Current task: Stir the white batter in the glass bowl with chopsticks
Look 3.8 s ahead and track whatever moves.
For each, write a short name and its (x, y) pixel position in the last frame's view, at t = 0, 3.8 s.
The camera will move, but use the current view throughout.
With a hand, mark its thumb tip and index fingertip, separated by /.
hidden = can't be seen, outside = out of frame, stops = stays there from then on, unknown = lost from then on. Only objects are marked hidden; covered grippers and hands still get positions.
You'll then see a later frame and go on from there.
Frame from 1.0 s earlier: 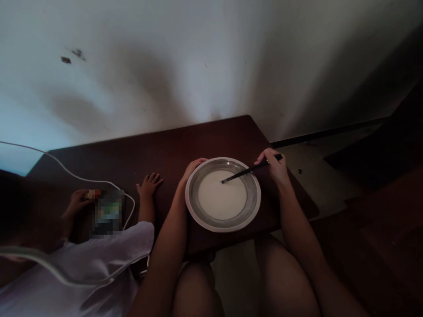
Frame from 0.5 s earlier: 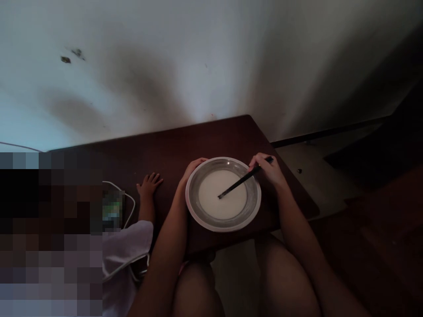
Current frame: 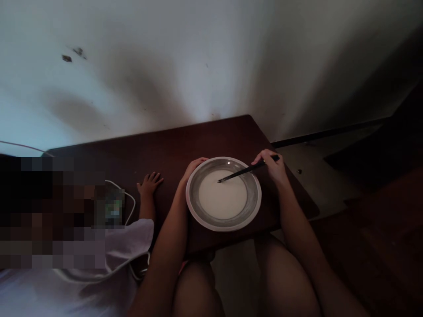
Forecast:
left hand: (199, 157)/(205, 158) (207, 163)/(211, 164)

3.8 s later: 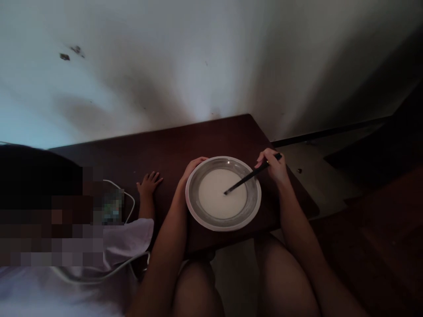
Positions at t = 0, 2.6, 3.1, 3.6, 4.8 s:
pair of black chopsticks: (253, 174) (250, 169) (244, 177) (250, 171) (245, 180)
right hand: (261, 150)/(255, 162) (261, 149)/(255, 159) (256, 152)/(251, 162) (259, 150)/(254, 161) (260, 163)/(255, 173)

